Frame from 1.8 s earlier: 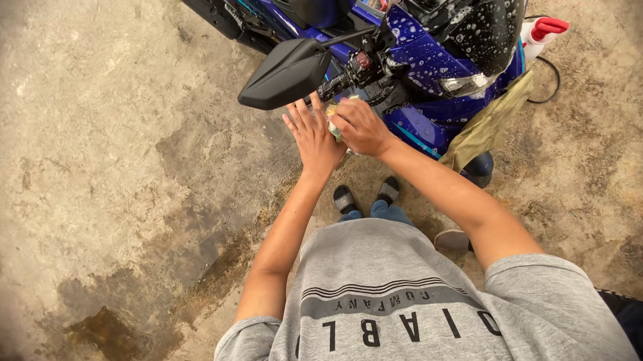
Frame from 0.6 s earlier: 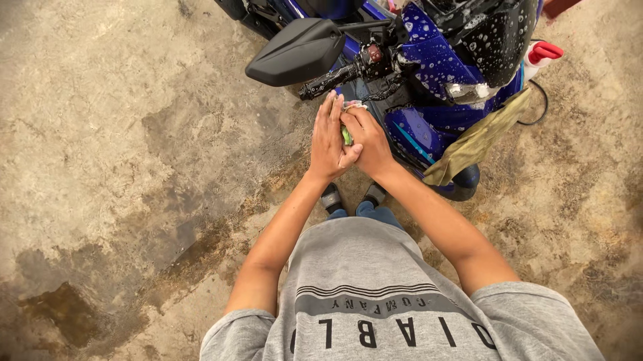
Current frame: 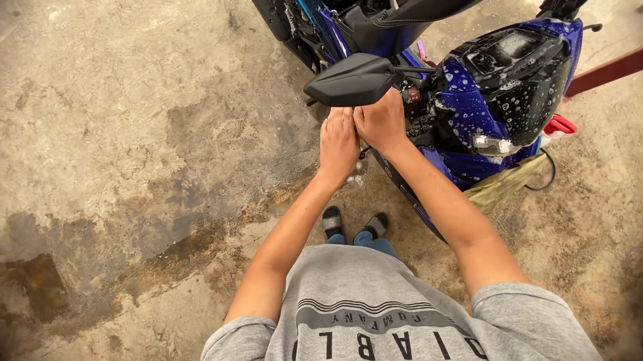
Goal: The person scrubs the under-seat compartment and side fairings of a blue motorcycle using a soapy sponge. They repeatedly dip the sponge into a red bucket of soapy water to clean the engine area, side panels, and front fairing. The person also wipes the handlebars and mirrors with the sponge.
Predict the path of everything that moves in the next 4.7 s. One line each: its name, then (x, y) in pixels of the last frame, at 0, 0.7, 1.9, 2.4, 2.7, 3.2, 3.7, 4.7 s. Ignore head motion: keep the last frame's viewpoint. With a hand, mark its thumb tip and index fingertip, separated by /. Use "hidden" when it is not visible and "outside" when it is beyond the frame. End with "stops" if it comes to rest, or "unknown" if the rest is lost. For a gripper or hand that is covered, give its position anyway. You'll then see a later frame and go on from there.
soapy white, green and yellow wash rag: hidden hidden (377, 151) (375, 61) (437, 14) (348, 64) (363, 53) (364, 54)
left hand: (354, 129)/(348, 99) (365, 144)/(336, 109) (367, 143)/(366, 136) (350, 94)/(341, 72) (355, 92)/(338, 58) (354, 103)/(314, 38) (347, 114)/(298, 49) (360, 108)/(324, 48)
right hand: (359, 107)/(358, 95) (338, 104)/(338, 96) (372, 165)/(386, 149) (384, 76)/(387, 58) (413, 23)/(429, 3) (354, 71)/(347, 48) (351, 52)/(348, 40) (360, 48)/(360, 46)

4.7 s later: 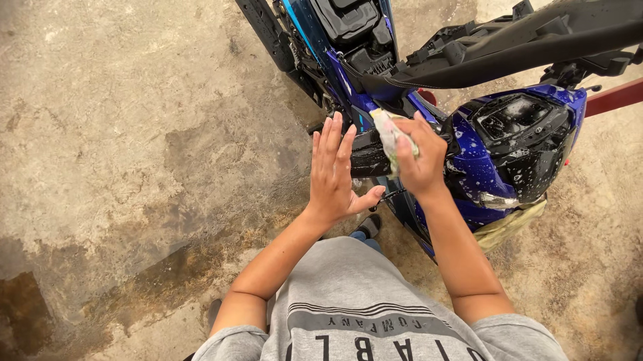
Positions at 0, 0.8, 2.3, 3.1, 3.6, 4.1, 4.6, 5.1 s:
soapy white, green and yellow wash rag: (392, 138) (374, 128) (428, 127) (406, 156) (395, 172) (398, 193) (441, 208) (449, 210)
left hand: (385, 187)/(352, 129) (398, 182)/(365, 117) (349, 157)/(345, 128) (388, 187)/(373, 155) (375, 193)/(376, 162) (387, 202)/(387, 193) (410, 214)/(406, 211) (440, 207)/(438, 188)
right hand: (389, 135)/(387, 128) (374, 134)/(377, 127) (424, 157)/(431, 146) (356, 133)/(357, 125) (373, 183)/(378, 175) (392, 196)/(403, 193) (453, 208)/(472, 204) (473, 199)/(481, 201)

